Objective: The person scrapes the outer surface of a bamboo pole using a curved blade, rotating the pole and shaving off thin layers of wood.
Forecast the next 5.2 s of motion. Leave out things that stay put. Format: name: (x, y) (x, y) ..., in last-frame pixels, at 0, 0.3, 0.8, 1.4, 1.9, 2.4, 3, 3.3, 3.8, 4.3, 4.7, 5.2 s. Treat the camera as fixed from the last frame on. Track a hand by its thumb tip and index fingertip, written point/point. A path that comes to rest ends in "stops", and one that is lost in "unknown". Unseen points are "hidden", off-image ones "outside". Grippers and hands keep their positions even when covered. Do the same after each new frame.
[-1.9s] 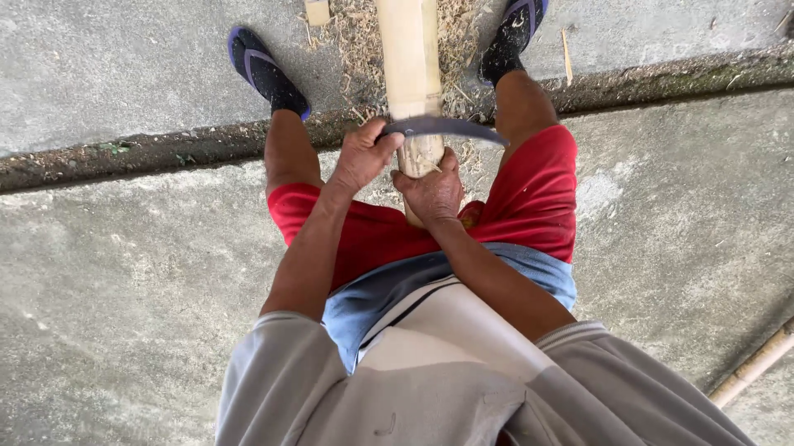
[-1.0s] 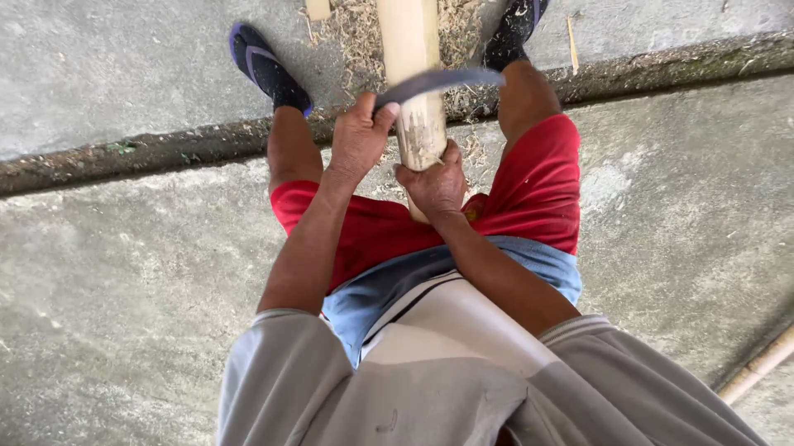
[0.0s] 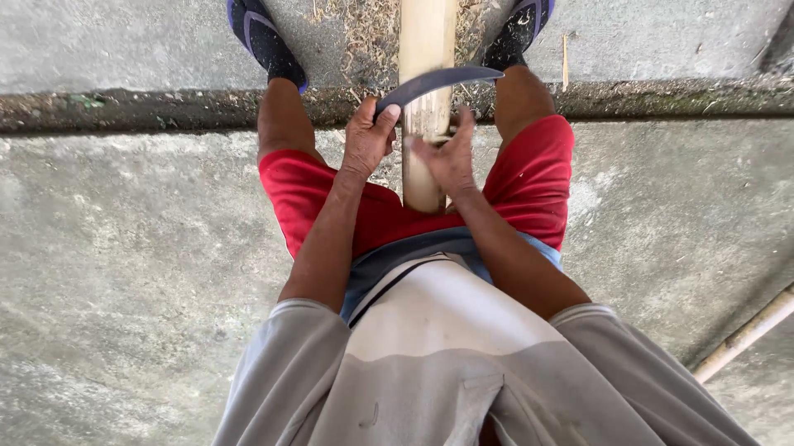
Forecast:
curved steel blade: (428, 82) (419, 60) (415, 57) (419, 63) (417, 65) (420, 83) (364, 82) (392, 78) (444, 69) (435, 62) (373, 85) (376, 119)
thick pale bamboo pole: (427, 99) (427, 99) (427, 99) (427, 99) (427, 99) (427, 99) (461, 117) (460, 118) (452, 123) (452, 108) (467, 85) (467, 85)
left hand: (397, 105)/(392, 116) (393, 93)/(389, 103) (388, 98)/(388, 110) (393, 105)/(387, 120) (389, 103)/(380, 111) (393, 115)/(374, 116) (364, 125)/(371, 142) (381, 119)/(382, 132) (408, 90)/(396, 96) (400, 96)/(395, 104) (370, 127)/(370, 135) (377, 168)/(376, 172)
right hand: (408, 135)/(457, 101) (446, 46)/(462, 34) (428, 40)/(452, 30) (439, 50)/(458, 42) (438, 49)/(458, 43) (453, 72)/(467, 71) (441, 70)/(496, 20) (431, 115)/(506, 57) (415, 149)/(468, 121) (410, 141)/(465, 114) (430, 132)/(460, 85) (445, 142)/(444, 104)

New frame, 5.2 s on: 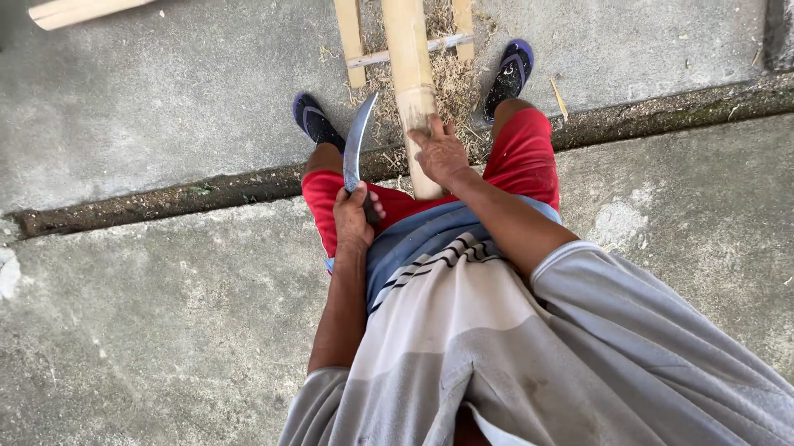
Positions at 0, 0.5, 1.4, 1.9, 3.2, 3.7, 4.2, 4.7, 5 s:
curved steel blade: (355, 142) (362, 124) (360, 115) (378, 117) (390, 132) (392, 139) (388, 136) (361, 102) (366, 99)
thick pale bamboo pole: (413, 87) (413, 87) (396, 71) (400, 38) (406, 63) (407, 69) (404, 75) (408, 72) (411, 80)
left hand: (362, 182)/(363, 188) (365, 166)/(365, 171) (371, 150)/(370, 155) (383, 143)/(382, 146) (396, 144)/(397, 149) (397, 150)/(398, 153) (390, 149)/(392, 153) (367, 144)/(366, 143) (371, 144)/(371, 145)
right hand: (419, 158)/(412, 128) (413, 179)/(440, 136) (409, 169)/(439, 131) (421, 143)/(415, 130) (404, 144)/(426, 129) (402, 146)/(426, 131) (398, 145)/(427, 125) (395, 131)/(443, 104) (395, 133)/(431, 112)

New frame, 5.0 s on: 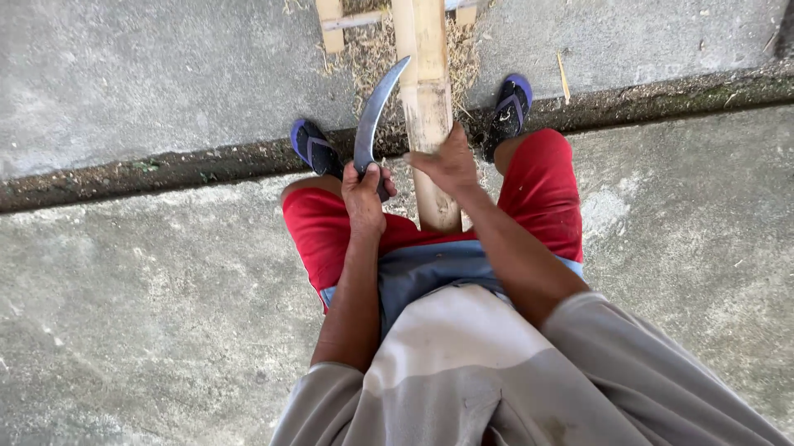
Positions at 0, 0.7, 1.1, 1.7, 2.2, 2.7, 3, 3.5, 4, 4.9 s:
curved steel blade: (370, 115) (464, 112) (477, 87) (459, 121) (465, 143) (454, 152) (457, 156) (438, 158) (434, 133) (428, 42)
thick pale bamboo pole: (426, 93) (434, 74) stops
left hand: (375, 170)/(375, 171) (443, 136)/(421, 120) (460, 105)/(424, 95) (448, 136)/(419, 125) (451, 161)/(422, 145) (439, 177)/(408, 159) (438, 182)/(409, 163) (434, 183)/(402, 162) (430, 157)/(407, 145) (406, 73)/(397, 78)
right hand: (404, 158)/(445, 128) (575, 226)/(584, 217) (581, 237)/(586, 230) (595, 248)/(595, 243) (589, 234)/(587, 228) (559, 201)/(558, 196) (594, 195)/(594, 187) (469, 152)/(480, 131) (463, 128)/(471, 117) (461, 27)/(467, 30)

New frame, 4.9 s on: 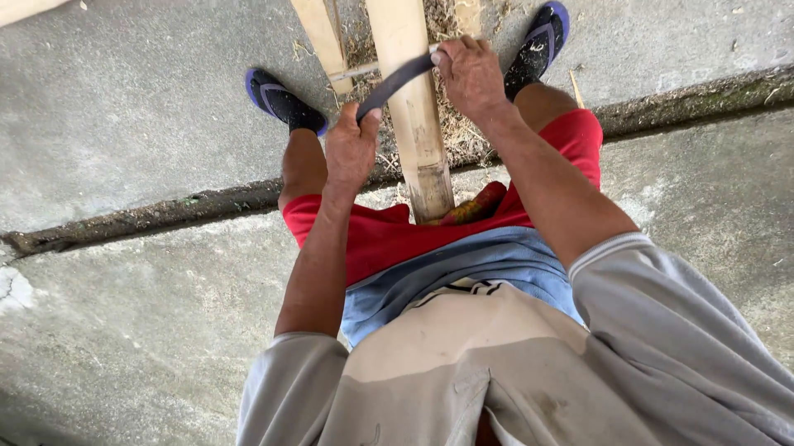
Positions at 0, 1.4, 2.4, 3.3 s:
curved steel blade: (399, 78) (410, 163) (406, 161) (408, 188)
left hand: (377, 112)/(370, 117) (388, 184)/(376, 182) (385, 183)/(371, 175) (385, 212)/(372, 208)
right hand: (432, 59)/(442, 60) (449, 144)/(454, 136) (444, 157)/(452, 147) (448, 180)/(461, 175)

